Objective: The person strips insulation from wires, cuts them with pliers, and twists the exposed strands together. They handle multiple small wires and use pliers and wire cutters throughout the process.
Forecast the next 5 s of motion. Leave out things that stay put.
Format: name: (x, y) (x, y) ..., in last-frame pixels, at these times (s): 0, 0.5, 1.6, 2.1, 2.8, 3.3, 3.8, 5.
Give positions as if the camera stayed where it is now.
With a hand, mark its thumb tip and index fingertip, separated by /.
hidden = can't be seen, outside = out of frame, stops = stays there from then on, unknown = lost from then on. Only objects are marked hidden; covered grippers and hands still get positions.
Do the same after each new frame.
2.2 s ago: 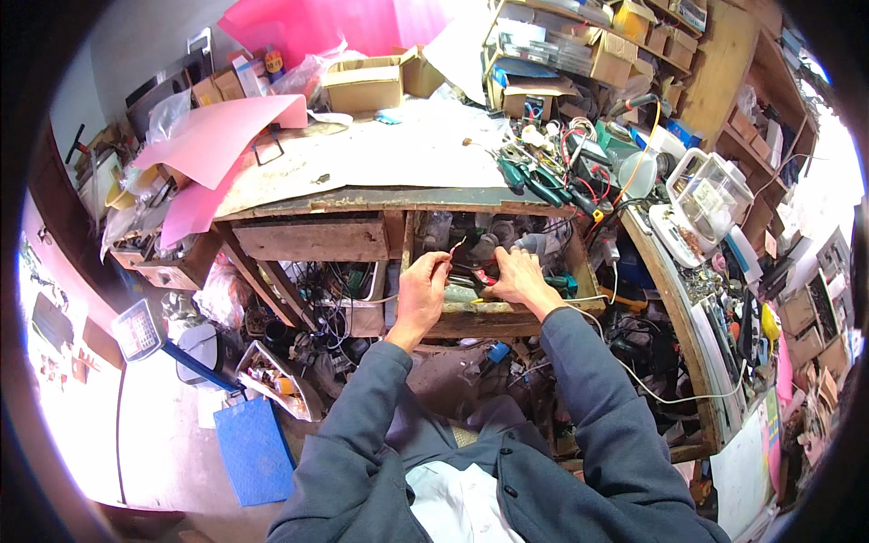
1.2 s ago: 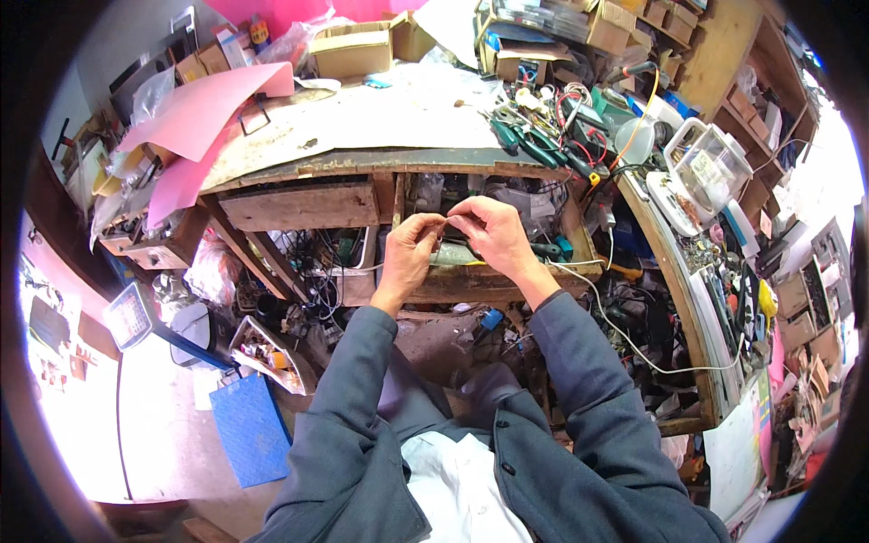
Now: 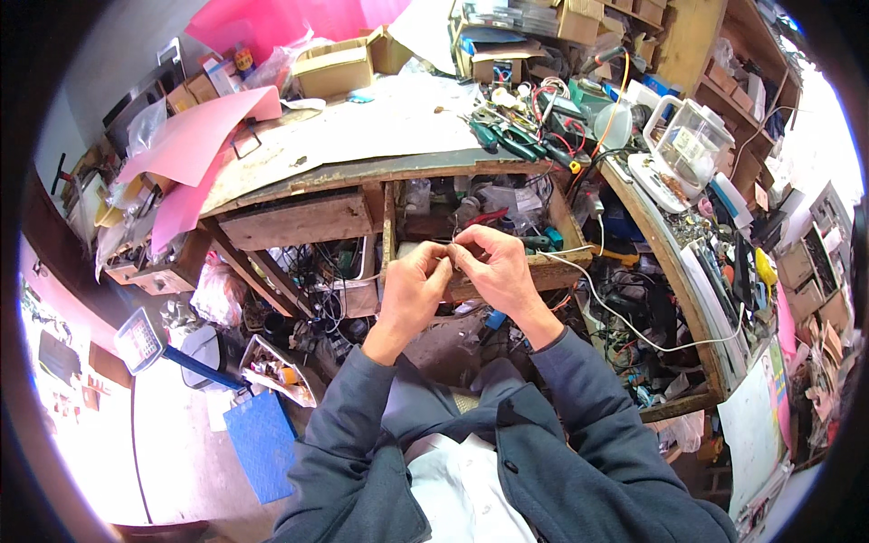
thin pink insulated wire: (449, 244) (531, 222) (528, 215) (547, 209) (470, 257) (438, 288) (434, 284) (446, 294)
grey metal needle-nose pliers: hidden hidden hidden (499, 221) (461, 278) (432, 277) (416, 296) (434, 328)
left hand: (448, 260)/(450, 258) (409, 231)/(411, 234) (496, 245)/(492, 245) (500, 196)/(500, 198) (450, 295)/(465, 278) (464, 331)/(446, 283) (424, 305)/(435, 297) (436, 350)/(435, 343)
right hand: (454, 247)/(456, 248) (527, 216)/(525, 222) (529, 216)/(528, 221) (548, 211)/(543, 214) (471, 255)/(470, 261) (445, 290)/(448, 286) (445, 293)/(445, 284) (459, 302)/(454, 296)

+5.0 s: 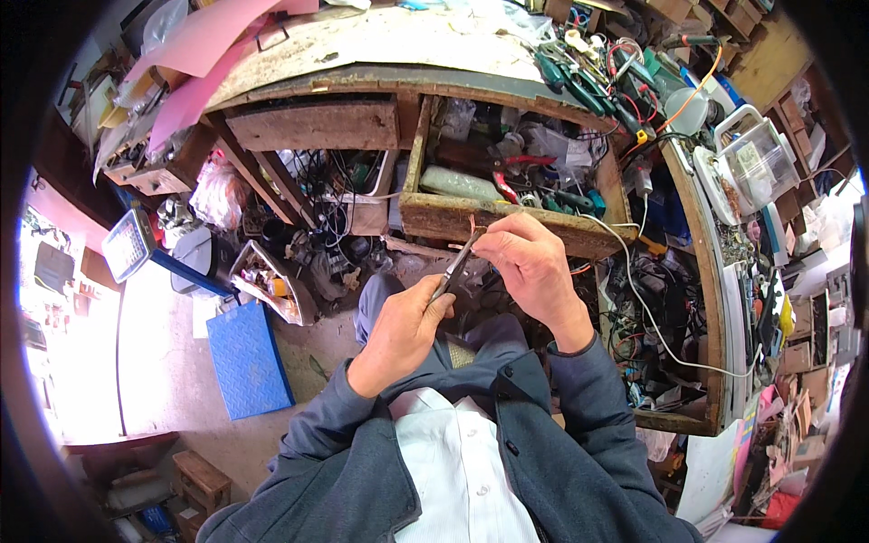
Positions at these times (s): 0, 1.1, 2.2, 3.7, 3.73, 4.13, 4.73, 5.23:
thin pink insulated wire: (474, 238) (444, 246) (452, 136) (419, 183) (421, 183) (440, 215) (444, 247) (436, 249)
grey metal needle-nose pliers: (451, 273) (422, 273) (427, 159) (397, 201) (401, 200) (412, 234) (419, 266) (418, 279)
yellow-handled wire cutters: hidden (501, 200) (501, 200) (499, 177) (503, 179) (496, 220) (459, 230) (460, 241)
left hand: (448, 299)/(448, 290) (427, 296)/(431, 302) (442, 178)/(446, 180) (405, 220)/(414, 223) (409, 222)/(417, 225) (417, 254)/(428, 261) (421, 290)/(429, 298) (420, 302)/(429, 312)
right hand: (487, 251)/(484, 242) (518, 210)/(519, 205) (590, 177)/(581, 171) (516, 171)/(508, 184) (513, 174)/(505, 189) (490, 239)/(515, 232) (483, 250)/(485, 240) (475, 250)/(486, 250)

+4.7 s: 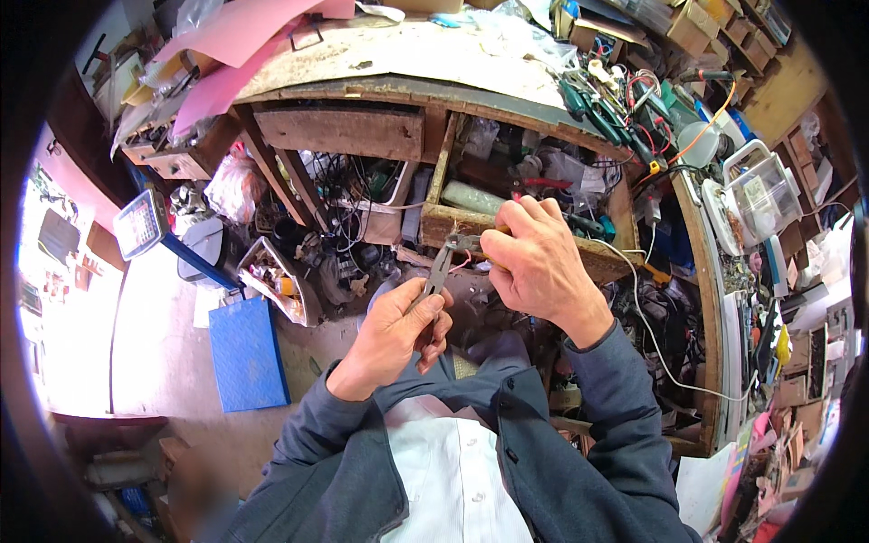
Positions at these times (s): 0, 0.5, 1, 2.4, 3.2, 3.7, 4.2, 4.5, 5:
thin pink insulated wire: (464, 258) (456, 259) (457, 272) (491, 249) (462, 247) (462, 259) (498, 292) (440, 278) (364, 256)
grey metal needle-nose pliers: (439, 274) (437, 286) (438, 282) (466, 279) (442, 279) (446, 285) (464, 322) (389, 314) (339, 296)
yellow-handled wire cutters: (478, 244) (477, 255) (485, 267) (490, 267) (501, 264) (500, 265) (539, 263) (684, 169) (488, 237)
left hand: (439, 297)/(446, 306) (438, 308)/(445, 319) (441, 305)/(448, 319) (462, 306)/(480, 313) (449, 311)/(451, 318) (452, 316)/(460, 322) (460, 352)/(464, 359) (396, 350)/(400, 351) (347, 325)/(357, 326)
right hand: (500, 264)/(503, 254) (492, 263)/(504, 264) (484, 272)/(502, 272) (464, 269)/(491, 283) (487, 281)/(503, 269) (499, 268)/(517, 266) (555, 256)/(563, 253) (688, 162)/(702, 177) (493, 247)/(510, 237)

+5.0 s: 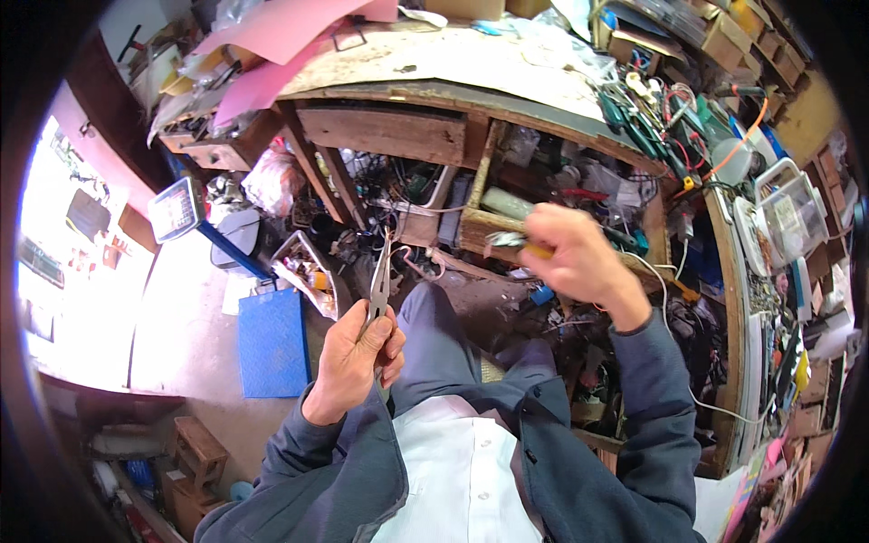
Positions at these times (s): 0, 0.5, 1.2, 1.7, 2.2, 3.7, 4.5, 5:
thin pink insulated wire: (406, 254) (399, 258) (437, 257) (440, 257) (438, 258) (458, 291) (467, 271) (466, 262)
grey metal needle-nose pliers: (379, 291) (377, 285) (407, 286) (417, 288) (415, 287) (423, 290) (440, 284) (441, 282)
yellow-handled wire cutters: (527, 244) (448, 238) (491, 219) (496, 225) (481, 242) (457, 263) (478, 273) (477, 268)
left hand: (384, 319)/(394, 321) (381, 311)/(389, 318) (409, 311)/(417, 317) (420, 311)/(428, 290) (417, 316)/(432, 313) (425, 311)/(437, 316) (444, 307)/(457, 300) (451, 311)/(460, 294)
right hand: (532, 253)/(548, 245) (412, 269)/(431, 256) (448, 258)/(462, 244) (456, 257)/(470, 250) (450, 264)/(472, 269) (478, 274)/(484, 274) (455, 291)/(471, 291) (459, 285)/(481, 288)

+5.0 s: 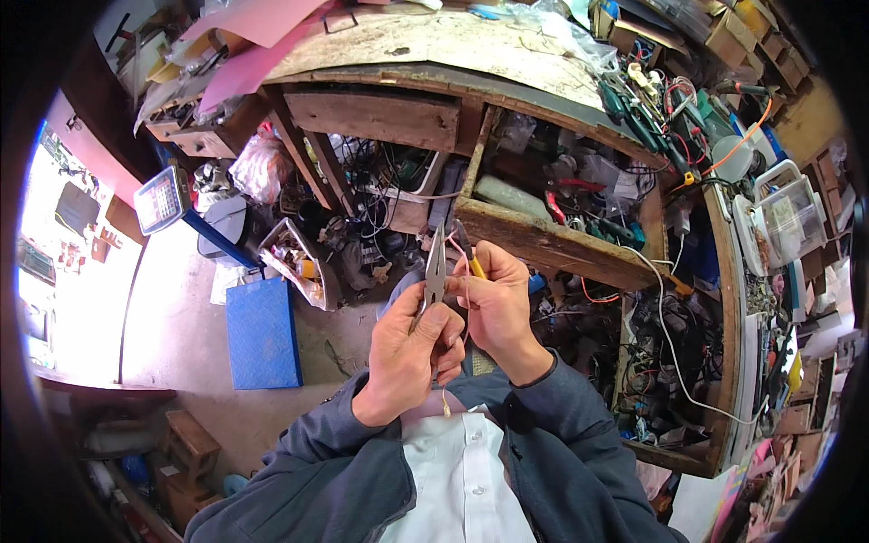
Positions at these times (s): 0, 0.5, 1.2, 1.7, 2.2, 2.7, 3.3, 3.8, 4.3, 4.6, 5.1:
thin pink insulated wire: (460, 254) (467, 265) (428, 289) (423, 281) (429, 263) (425, 276) (432, 258) (417, 242) (470, 262) (401, 247) (417, 244)
grey metal needle-nose pliers: (434, 276) (425, 282) (385, 307) (377, 293) (394, 293) (397, 291) (411, 295) (424, 295) (444, 308) (379, 291) (387, 289)
yellow-handled wire cutters: (472, 261) (479, 251) (632, 181) (458, 230) (457, 235) (455, 239) (462, 243) (447, 230) (491, 189) (540, 193) (456, 253)
left hand: (445, 306)/(454, 288) (434, 315)/(442, 292) (397, 335)/(404, 316) (387, 319)/(397, 300) (399, 319)/(412, 305) (401, 318)/(417, 305) (414, 321)/(427, 310) (431, 319)/(436, 323) (441, 341)/(451, 327) (391, 320)/(401, 305) (392, 314)/(406, 301)
right hand: (453, 278)/(476, 282) (451, 265)/(484, 272) (604, 183)/(624, 191) (445, 245)/(454, 237) (429, 253)/(450, 244) (428, 262)/(451, 256) (440, 255)/(452, 254) (452, 250)/(454, 230) (495, 211)/(498, 203) (520, 207)/(540, 211) (454, 270)/(461, 272)

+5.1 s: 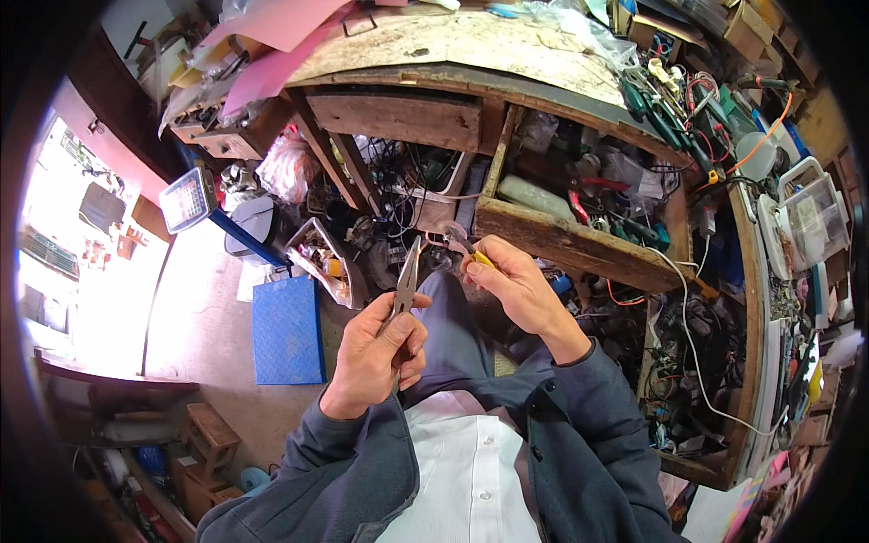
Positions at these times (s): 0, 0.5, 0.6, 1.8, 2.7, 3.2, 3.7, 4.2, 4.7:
thin pink insulated wire: (434, 244) (439, 258) (445, 278) (499, 265) (546, 261) (593, 258) (567, 255) (523, 255) (485, 239)
grey metal needle-nose pliers: (405, 289) (406, 291) (407, 291) (443, 321) (429, 350) (413, 366) (359, 356) (306, 341) (289, 320)
yellow-handled wire cutters: (474, 254) (465, 268) (466, 271) (548, 231) (638, 200) (720, 177) (739, 166) (759, 159) (736, 165)
left hand: (409, 314)/(424, 302) (412, 316)/(427, 303) (411, 316)/(426, 304) (437, 350)/(454, 338) (415, 376)/(434, 366) (399, 386)/(417, 378) (352, 373)/(367, 366) (296, 355)/(309, 356) (278, 335)/(293, 335)
right hand: (472, 271)/(479, 273) (462, 283)/(478, 280) (465, 284)/(486, 278) (555, 225)/(566, 223) (636, 186)/(665, 191) (716, 164)/(738, 173) (741, 151)/(757, 160) (763, 154)/(774, 156) (733, 159)/(751, 161)

